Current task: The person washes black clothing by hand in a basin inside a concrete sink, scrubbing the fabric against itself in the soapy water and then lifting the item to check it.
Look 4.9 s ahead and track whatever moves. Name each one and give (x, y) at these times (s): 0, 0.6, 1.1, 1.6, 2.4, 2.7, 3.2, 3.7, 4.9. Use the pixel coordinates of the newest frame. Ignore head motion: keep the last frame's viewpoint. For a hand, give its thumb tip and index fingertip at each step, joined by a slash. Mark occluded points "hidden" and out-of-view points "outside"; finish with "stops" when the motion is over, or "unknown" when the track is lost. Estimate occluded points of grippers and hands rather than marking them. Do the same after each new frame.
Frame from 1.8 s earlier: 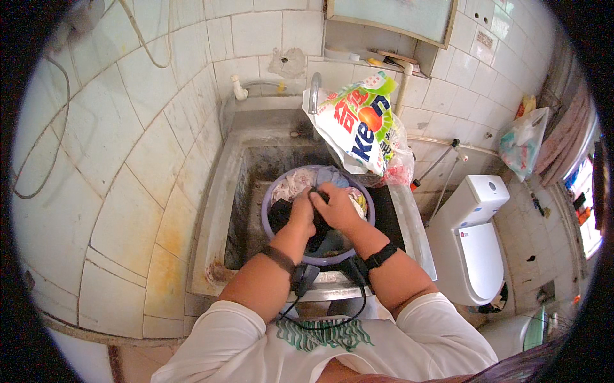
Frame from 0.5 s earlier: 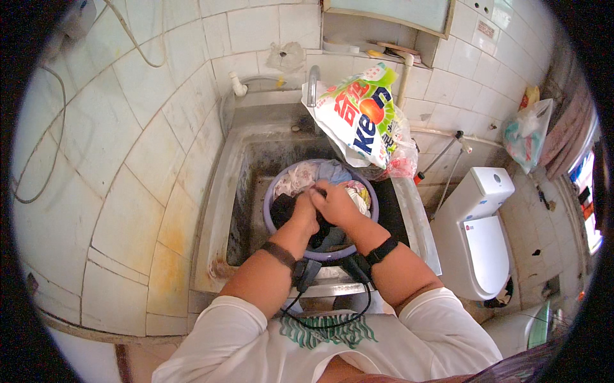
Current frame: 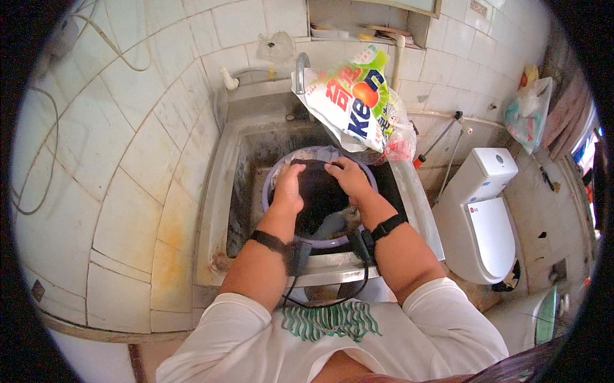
black garment: (318, 194) (324, 192) (322, 188) (316, 195) (330, 200) (319, 192) (320, 210) (323, 205) (332, 202)
left hand: (305, 164)/(306, 162) (309, 168)/(294, 170) (303, 161)/(297, 154) (321, 211)/(315, 214) (321, 206)/(316, 201) (304, 164)/(299, 160) (306, 167)/(317, 164) (305, 163)/(319, 168) (317, 169)/(331, 174)
right hand: (330, 167)/(334, 165) (333, 170)/(333, 161) (337, 165)/(335, 156) (341, 215)/(329, 211) (336, 184)/(333, 182) (332, 165)/(327, 165) (307, 182)/(313, 178) (316, 176)/(321, 176) (326, 170)/(331, 171)

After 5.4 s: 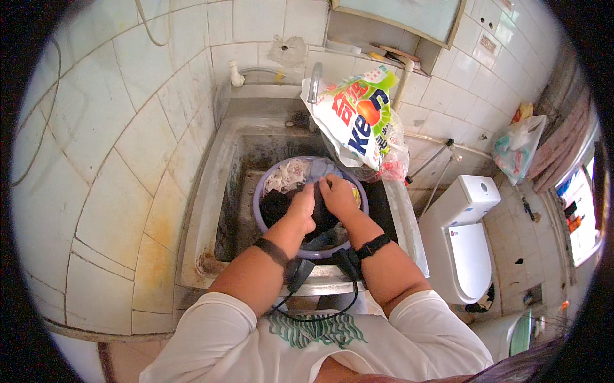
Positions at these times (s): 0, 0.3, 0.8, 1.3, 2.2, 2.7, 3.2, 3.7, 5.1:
black garment: (321, 213) (316, 222) (314, 219) (319, 213) (314, 222) (313, 206) (309, 202) (307, 204) (304, 207)
left hand: (311, 182)/(323, 187) (305, 183)/(318, 187) (300, 182)/(312, 188) (311, 183)/(322, 187) (309, 185)/(319, 187) (302, 170)/(307, 175) (295, 169)/(286, 174) (299, 172)/(295, 170) (302, 233)/(296, 228)
right hand: (320, 180)/(324, 182) (305, 189)/(307, 189) (310, 184)/(315, 188) (318, 181)/(321, 183) (307, 189)/(309, 187) (319, 179)/(323, 183) (327, 185)/(328, 175) (325, 192)/(324, 181) (315, 226)/(319, 226)

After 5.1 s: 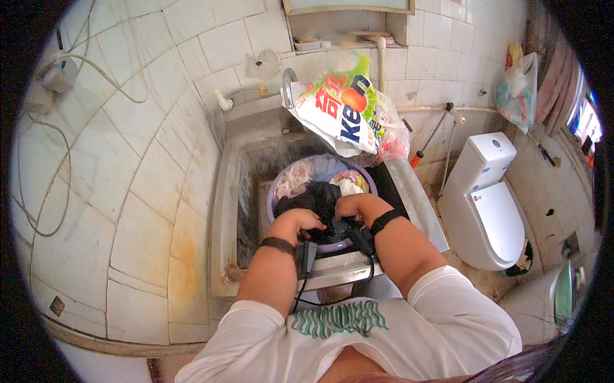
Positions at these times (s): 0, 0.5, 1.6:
left hand: (322, 229)/(318, 225) (297, 169)/(299, 172) (306, 177)/(321, 176)
right hand: (334, 219)/(338, 219) (338, 160)/(333, 159) (309, 186)/(316, 182)

